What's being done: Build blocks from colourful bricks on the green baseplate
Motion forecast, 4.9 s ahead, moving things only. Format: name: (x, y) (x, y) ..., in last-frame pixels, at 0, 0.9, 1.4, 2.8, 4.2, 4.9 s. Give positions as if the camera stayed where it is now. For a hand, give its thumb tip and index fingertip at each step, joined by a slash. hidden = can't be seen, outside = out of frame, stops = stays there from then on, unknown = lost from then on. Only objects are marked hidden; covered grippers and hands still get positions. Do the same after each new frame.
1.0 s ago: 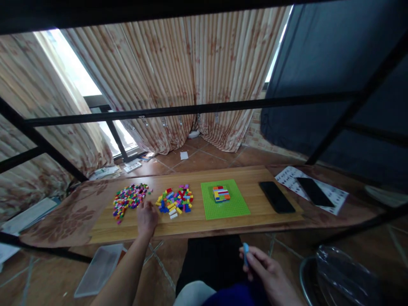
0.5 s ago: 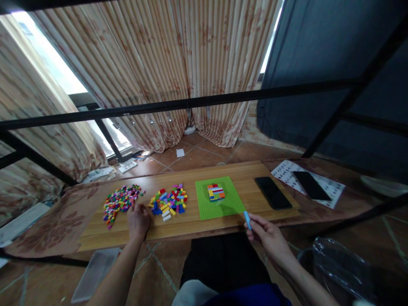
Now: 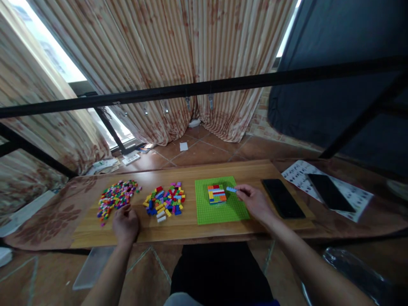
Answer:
light blue long brick: (232, 190) (217, 185) (218, 185) (218, 186) stops
left hand: (132, 211)/(131, 206) (211, 183)/(213, 181) (213, 183)/(215, 182) (213, 185)/(215, 183) (213, 187)/(215, 185) (214, 188)/(216, 187)
right hand: (237, 192)/(233, 191) (221, 185)/(218, 184) (224, 180)/(220, 183) (222, 184)/(221, 185) (224, 186)/(222, 187) (224, 187)/(222, 188)

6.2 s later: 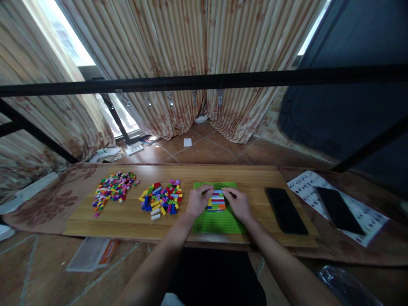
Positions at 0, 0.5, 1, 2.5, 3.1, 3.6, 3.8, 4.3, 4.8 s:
red long brick: hidden hidden hidden hidden hidden (185, 218) (204, 225) (219, 223) (220, 194)
left hand: (213, 191)/(216, 190) (181, 213)/(182, 208) (151, 224)/(152, 218) (157, 219)/(156, 214) (157, 218)/(155, 211) (181, 221)/(187, 222) (204, 230)/(208, 228) (216, 224)/(217, 221) (207, 190)/(208, 187)
right hand: (224, 191)/(221, 190) (240, 203)/(234, 202) (179, 224)/(175, 223) (170, 199)/(172, 191) (166, 196)/(170, 188) (181, 230)/(180, 215) (203, 237)/(202, 220) (226, 226)/(222, 224) (226, 195)/(223, 194)

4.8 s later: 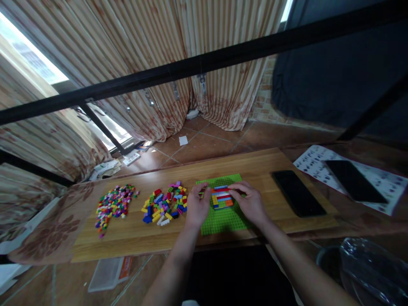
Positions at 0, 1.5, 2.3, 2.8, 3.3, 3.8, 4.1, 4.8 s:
left hand: (210, 189)/(210, 185) (218, 189)/(219, 186) (217, 188)/(220, 186) (216, 186)/(219, 186) (214, 188)/(216, 186) (159, 238)/(161, 231) (160, 239)/(163, 234) (158, 233)/(162, 227)
right hand: (231, 190)/(227, 189) (226, 186)/(225, 186) (225, 186)/(225, 187) (227, 184)/(225, 187) (227, 185)/(227, 187) (222, 239)/(221, 235) (187, 243)/(184, 241) (180, 226)/(177, 217)

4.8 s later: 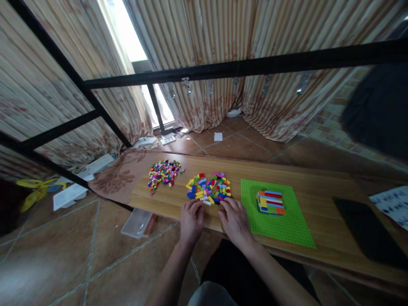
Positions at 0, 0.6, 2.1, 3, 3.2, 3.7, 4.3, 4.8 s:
dark blue brick: hidden hidden hidden hidden (190, 189) (244, 210) (288, 201) (279, 197)
left hand: (202, 208)/(205, 204) (203, 203)/(205, 199) (205, 208)/(207, 202) (196, 189)/(194, 188) (195, 187)/(195, 188) (244, 208)/(246, 211) (260, 199)/(259, 195) (267, 196)/(266, 187)
right hand: (221, 210)/(220, 202) (216, 207)/(212, 202) (223, 206)/(218, 204) (216, 197)/(212, 196) (220, 202)/(216, 197) (247, 216)/(240, 205) (294, 205)/(288, 199) (288, 200)/(281, 193)

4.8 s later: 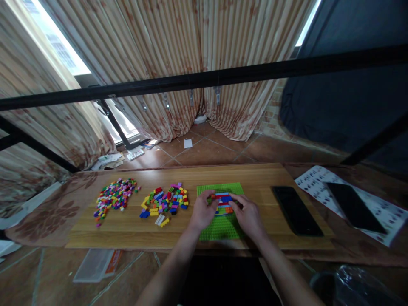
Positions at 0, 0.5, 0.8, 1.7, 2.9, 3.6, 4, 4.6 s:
left hand: (216, 201)/(216, 192) (219, 198)/(218, 193) (221, 196)/(220, 192) (221, 197)/(223, 195) (160, 231)/(159, 223) (161, 228)/(164, 224) (159, 221)/(163, 215) (166, 197)/(168, 197)
right hand: (231, 201)/(227, 195) (231, 201)/(229, 194) (232, 194)/(229, 195) (228, 195)/(227, 195) (213, 225)/(213, 206) (199, 264)/(194, 248) (200, 265)/(194, 251) (203, 264)/(195, 256)

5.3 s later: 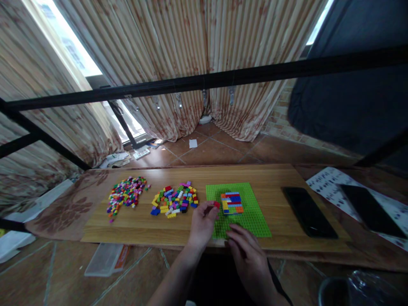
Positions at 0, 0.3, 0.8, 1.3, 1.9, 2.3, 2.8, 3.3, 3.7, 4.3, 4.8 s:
red short brick: (217, 205) (229, 209) (232, 213) (209, 230) (187, 216) stops
lime green brick: hidden hidden hidden hidden hidden (161, 192) (223, 216) (228, 201) (226, 199) (222, 196) (222, 195)
left hand: (219, 207)/(218, 206) (229, 211)/(226, 211) (230, 211)/(230, 210) (179, 206)/(179, 204) (160, 199)/(162, 192) (160, 195)/(161, 192) (222, 212)/(225, 214) (217, 201)/(218, 202) (219, 199)/(219, 197) (217, 197)/(219, 196) (220, 195)/(222, 197)
right hand: (233, 244)/(226, 234) (244, 222)/(240, 210) (234, 216)/(232, 213) (213, 235)/(211, 230) (191, 218)/(189, 215) (198, 227)/(193, 223) (231, 225)/(228, 214) (232, 205)/(227, 198) (231, 202)/(226, 195) (227, 199)/(223, 195) (226, 196)/(222, 193)

